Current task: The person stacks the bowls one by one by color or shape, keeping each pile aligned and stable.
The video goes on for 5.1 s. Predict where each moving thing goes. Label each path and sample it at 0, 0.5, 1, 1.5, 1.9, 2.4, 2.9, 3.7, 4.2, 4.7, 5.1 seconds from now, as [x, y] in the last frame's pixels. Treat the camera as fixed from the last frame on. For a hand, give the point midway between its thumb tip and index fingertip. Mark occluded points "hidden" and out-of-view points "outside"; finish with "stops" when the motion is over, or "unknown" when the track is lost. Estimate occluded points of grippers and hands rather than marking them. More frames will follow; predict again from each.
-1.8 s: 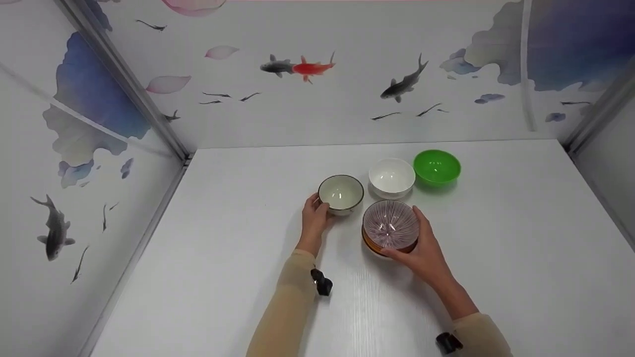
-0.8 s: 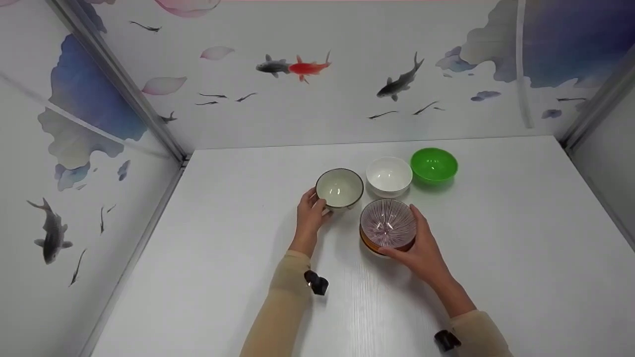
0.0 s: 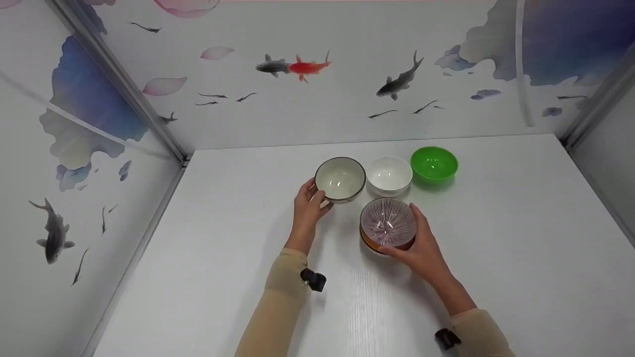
cream bowl with dark rim: [340, 179] [348, 178] [369, 188] [383, 202] [388, 215] stops
left hand: [325, 186] [331, 182] [349, 185] [363, 194] [372, 201] [374, 202] [372, 204] [374, 204] [383, 221] [384, 222] unknown

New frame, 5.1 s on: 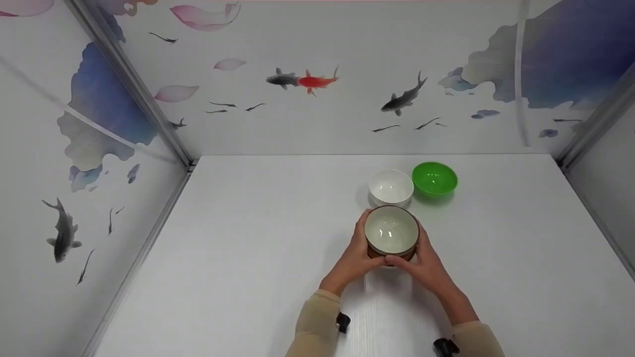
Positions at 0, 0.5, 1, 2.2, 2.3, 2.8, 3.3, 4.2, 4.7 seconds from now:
right hand: [404, 235] [403, 235] [406, 234] [405, 234] [405, 234] [409, 232] [413, 219] [419, 205] [419, 201]

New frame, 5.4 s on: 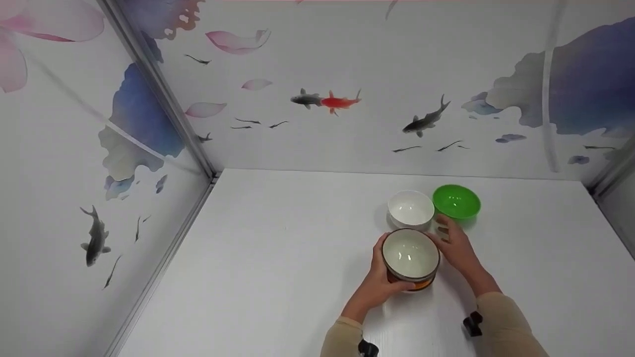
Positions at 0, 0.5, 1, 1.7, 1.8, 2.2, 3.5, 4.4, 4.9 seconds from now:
white ceramic bowl: [411, 210] [411, 210] [411, 210] [411, 210] [410, 210] [410, 210] [412, 205] [425, 191] [431, 194]
right hand: [435, 223] [431, 219] [426, 217] [420, 214] [419, 214] [414, 212] [418, 207] [435, 194] [441, 199]

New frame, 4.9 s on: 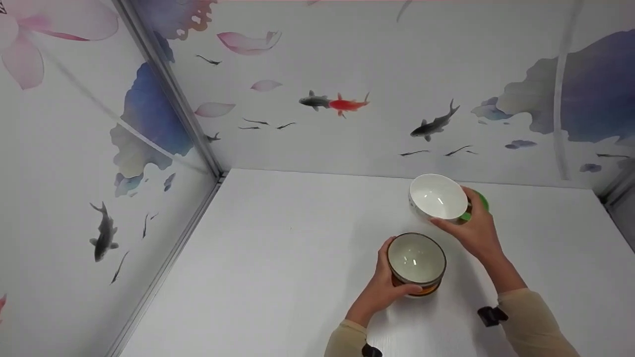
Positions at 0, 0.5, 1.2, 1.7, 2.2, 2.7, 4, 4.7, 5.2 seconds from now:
white ceramic bowl: [439, 198] [432, 221] [417, 249] stops
right hand: [448, 204] [444, 225] [432, 250] [430, 256] [432, 257] [432, 256] [433, 256] [438, 254] [442, 249]

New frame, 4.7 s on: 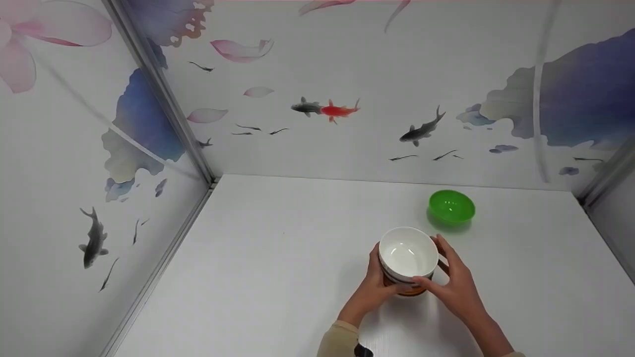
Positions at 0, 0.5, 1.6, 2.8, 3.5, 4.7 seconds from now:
right hand: [428, 254] [432, 249] [455, 223] [462, 210] [456, 209] [452, 207]

